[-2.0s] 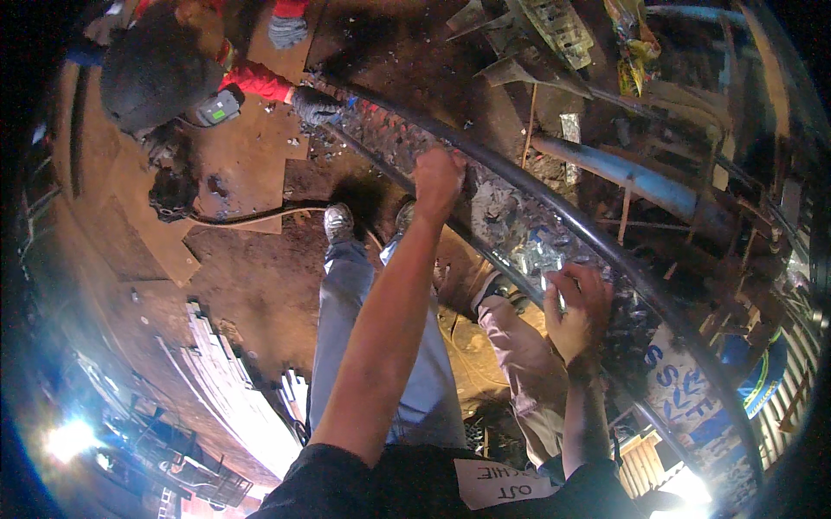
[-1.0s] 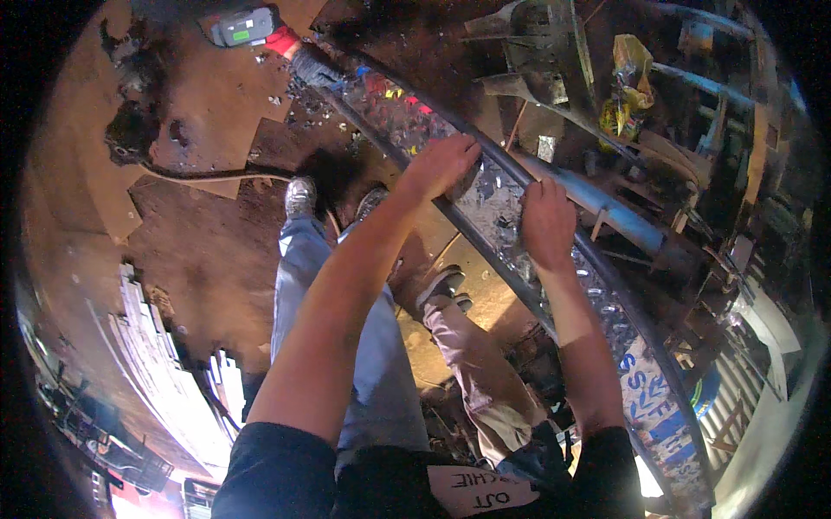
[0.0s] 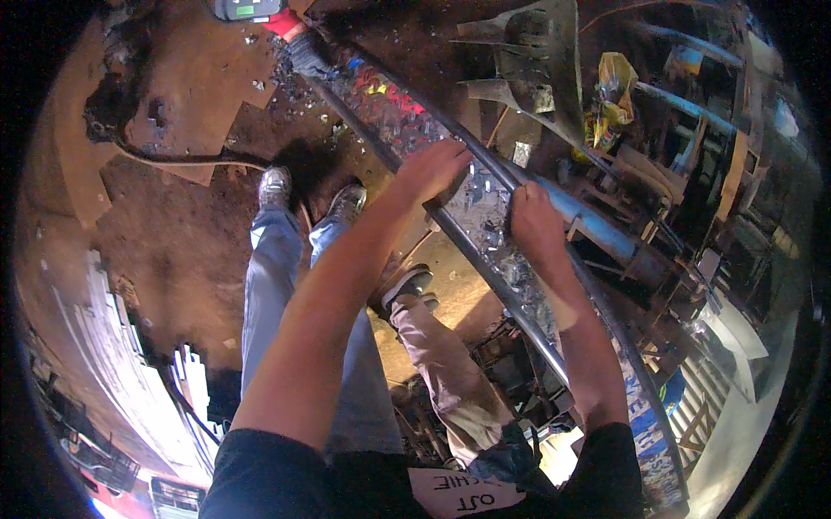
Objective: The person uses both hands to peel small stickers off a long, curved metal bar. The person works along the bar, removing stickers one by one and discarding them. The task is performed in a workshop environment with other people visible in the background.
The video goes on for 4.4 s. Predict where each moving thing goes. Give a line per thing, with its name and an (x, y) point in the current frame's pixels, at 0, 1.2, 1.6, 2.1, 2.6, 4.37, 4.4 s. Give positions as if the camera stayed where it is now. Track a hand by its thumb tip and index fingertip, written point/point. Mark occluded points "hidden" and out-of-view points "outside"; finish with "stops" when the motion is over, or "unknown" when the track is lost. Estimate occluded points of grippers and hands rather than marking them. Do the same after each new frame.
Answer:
left hand: (460, 164)/(465, 155) (480, 194)/(481, 182) (450, 167)/(464, 152) (454, 163)/(462, 152) (462, 183)/(469, 168) (476, 210)/(476, 203) (473, 211)/(474, 204)
right hand: (519, 204)/(520, 200) (502, 197)/(506, 195) (503, 198)/(506, 192) (497, 201)/(499, 194) (497, 206)/(501, 193) (513, 214)/(505, 205) (513, 212)/(506, 203)

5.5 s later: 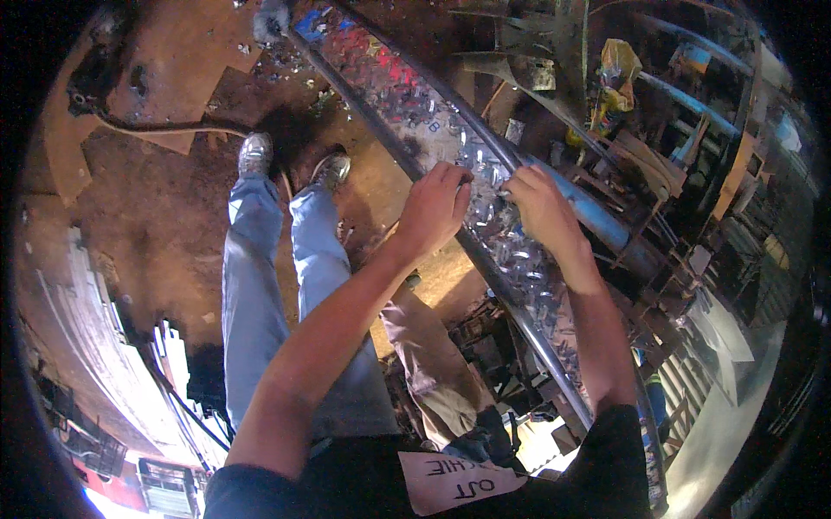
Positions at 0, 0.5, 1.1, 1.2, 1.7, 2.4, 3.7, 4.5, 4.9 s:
long curved metal tread-plate bar: (488, 205) (495, 205) (489, 204) (487, 203) (486, 197) (486, 198) (484, 190) (472, 187) (475, 185)
left hand: (468, 189)/(466, 177) (483, 199)/(486, 186) (475, 188)/(478, 172) (474, 188)/(478, 172) (473, 188)/(471, 173) (471, 189)/(467, 174) (468, 194)/(464, 182) (444, 178)/(442, 162) (462, 181)/(464, 166)
right hand: (514, 193)/(508, 184) (529, 206)/(528, 184) (510, 190)/(513, 187) (510, 189)/(515, 186) (510, 196)/(514, 189) (510, 187)/(515, 189) (495, 196)/(498, 192) (494, 184)/(497, 179) (493, 189)/(496, 184)

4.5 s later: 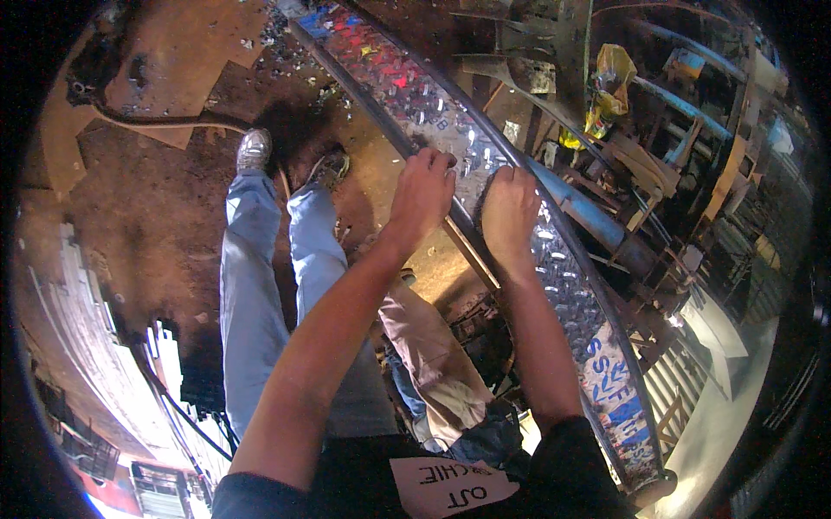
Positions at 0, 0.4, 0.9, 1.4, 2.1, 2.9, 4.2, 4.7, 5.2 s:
left hand: (451, 175)/(449, 159) (468, 179)/(470, 164) (467, 175)/(467, 169) (465, 179)/(456, 168) (462, 180)/(461, 175) (468, 183)/(463, 170) (453, 181)/(452, 172) (454, 162)/(449, 153) (448, 163)/(446, 158)
right hand: (499, 182)/(502, 177) (498, 187)/(500, 182) (505, 179)/(508, 175) (493, 165)/(494, 162) (499, 170)/(490, 151) (488, 164)/(483, 160) (497, 165)/(484, 157) (488, 169)/(475, 163) (484, 163)/(469, 154)

